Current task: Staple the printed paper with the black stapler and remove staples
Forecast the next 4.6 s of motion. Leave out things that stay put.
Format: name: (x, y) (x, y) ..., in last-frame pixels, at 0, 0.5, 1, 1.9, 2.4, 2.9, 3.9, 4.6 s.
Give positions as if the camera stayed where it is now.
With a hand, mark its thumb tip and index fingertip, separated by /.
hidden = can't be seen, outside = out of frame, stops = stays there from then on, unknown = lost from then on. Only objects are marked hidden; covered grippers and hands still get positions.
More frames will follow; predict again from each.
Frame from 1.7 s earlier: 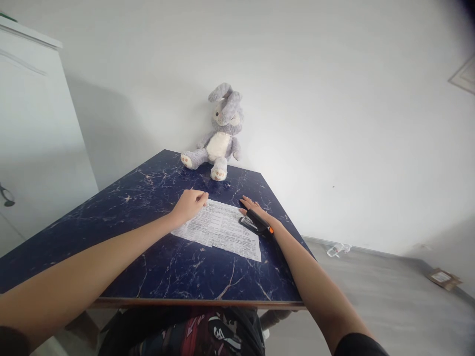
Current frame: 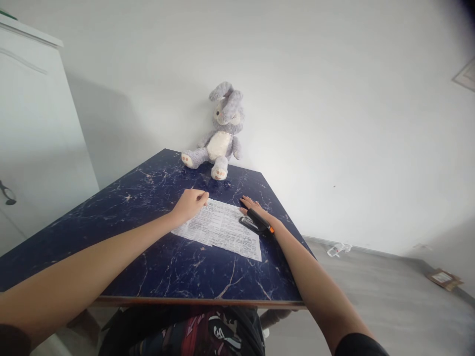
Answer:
black stapler: (257, 223) (257, 223) (257, 223) (257, 223) (257, 223) (257, 223) (245, 200) (247, 203)
printed paper: (219, 227) (219, 227) (219, 227) (219, 227) (219, 227) (219, 227) (199, 221) (199, 225)
left hand: (208, 194)/(205, 207) (158, 161)/(164, 170) (132, 152)/(139, 155) unknown
right hand: (240, 208)/(239, 199) (214, 208)/(212, 196) (167, 201)/(161, 190) (229, 209)/(222, 202) (233, 223)/(222, 218) (232, 219)/(222, 211) (247, 201)/(245, 198) (247, 205)/(247, 199)

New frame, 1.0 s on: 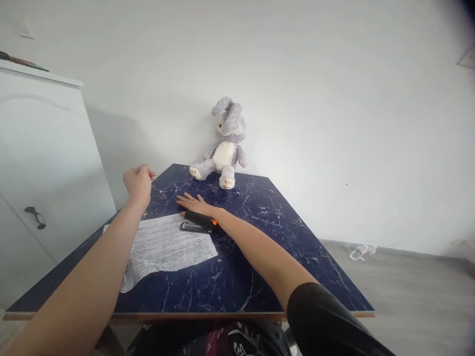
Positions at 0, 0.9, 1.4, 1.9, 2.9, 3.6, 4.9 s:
black stapler: (198, 222) (198, 222) (198, 222) (198, 222) (256, 208) stops
printed paper: (165, 244) (165, 244) (165, 244) (165, 244) (210, 233) (211, 236) (215, 236)
right hand: (181, 215)/(175, 204) (242, 219)/(233, 211) (247, 232)/(236, 228) (245, 228)/(234, 220) (259, 209)/(256, 206) (259, 213)/(258, 207) (258, 213)/(258, 208)

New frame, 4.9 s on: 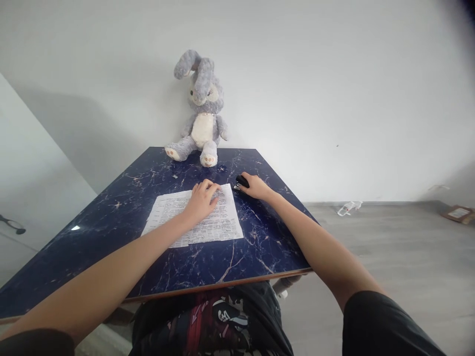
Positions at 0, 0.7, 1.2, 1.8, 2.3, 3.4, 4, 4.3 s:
black stapler: (243, 184) (243, 183) (245, 191) (243, 192) (241, 193) (240, 198) stops
left hand: (216, 197)/(220, 191) (212, 195)/(218, 191) (213, 198)/(223, 199) (214, 208)/(234, 208) stops
right hand: (240, 187)/(241, 182) (240, 187)/(242, 183) (244, 196)/(242, 192) (238, 198)/(237, 195) (237, 199)/(235, 197) (230, 189)/(232, 197) stops

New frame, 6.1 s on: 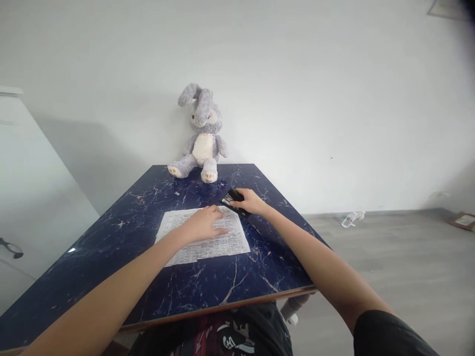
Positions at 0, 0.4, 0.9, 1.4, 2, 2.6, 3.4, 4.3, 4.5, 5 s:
black stapler: (236, 202) (231, 209) (231, 213) (231, 213) (224, 199) (226, 196) (222, 213) stops
left hand: (228, 233)/(226, 218) (229, 232)/(219, 212) (226, 231)/(218, 210) (226, 232)/(216, 208) (202, 195)/(207, 198) (206, 197)/(205, 195) (222, 208)/(213, 207) (177, 200)/(179, 192) (177, 200)/(181, 194) (176, 199)/(178, 201)
right hand: (231, 203)/(237, 200) (229, 215)/(230, 210) (248, 215)/(233, 207) (243, 217)/(230, 208) (235, 202)/(223, 197) (232, 204)/(230, 200) (221, 214)/(215, 209) (250, 195)/(249, 193) (250, 195)/(251, 186) (250, 195)/(251, 187)

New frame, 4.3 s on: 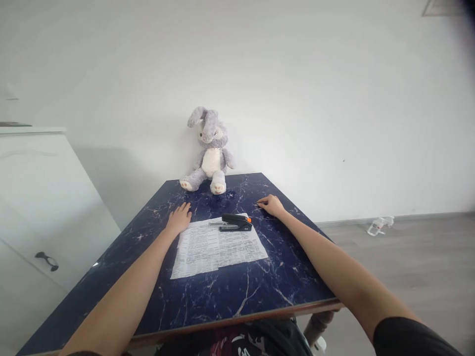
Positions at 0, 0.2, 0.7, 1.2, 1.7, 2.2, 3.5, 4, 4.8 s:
left hand: (190, 212)/(191, 204) (190, 212)/(193, 205) (189, 211)/(190, 212) (215, 208)/(218, 213) (220, 222)/(224, 217) (221, 226)/(224, 223) (218, 225)/(220, 223) (216, 226)/(218, 222) (221, 223)/(222, 220)
right hand: (260, 204)/(259, 202) (260, 204)/(260, 194) (260, 204)/(260, 196) (260, 203)/(261, 196) (261, 204)/(260, 199) (261, 205)/(260, 200) (261, 203)/(260, 201) (236, 227)/(235, 221) (235, 231)/(233, 224)

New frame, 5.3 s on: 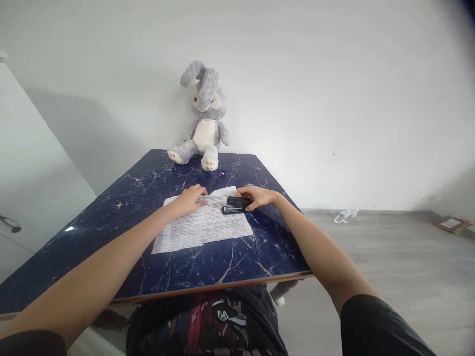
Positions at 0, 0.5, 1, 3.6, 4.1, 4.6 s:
black stapler: (237, 205) (237, 204) (264, 204) (176, 207) (176, 207) (227, 209)
left hand: (207, 202)/(207, 198) (207, 202)/(209, 195) (214, 210)/(218, 203) (104, 177)/(105, 176) (190, 189)/(197, 190) (209, 202)/(213, 196)
right hand: (246, 211)/(244, 202) (238, 211)/(241, 204) (265, 209)/(259, 206) (178, 195)/(172, 184) (220, 198)/(213, 188) (232, 212)/(224, 199)

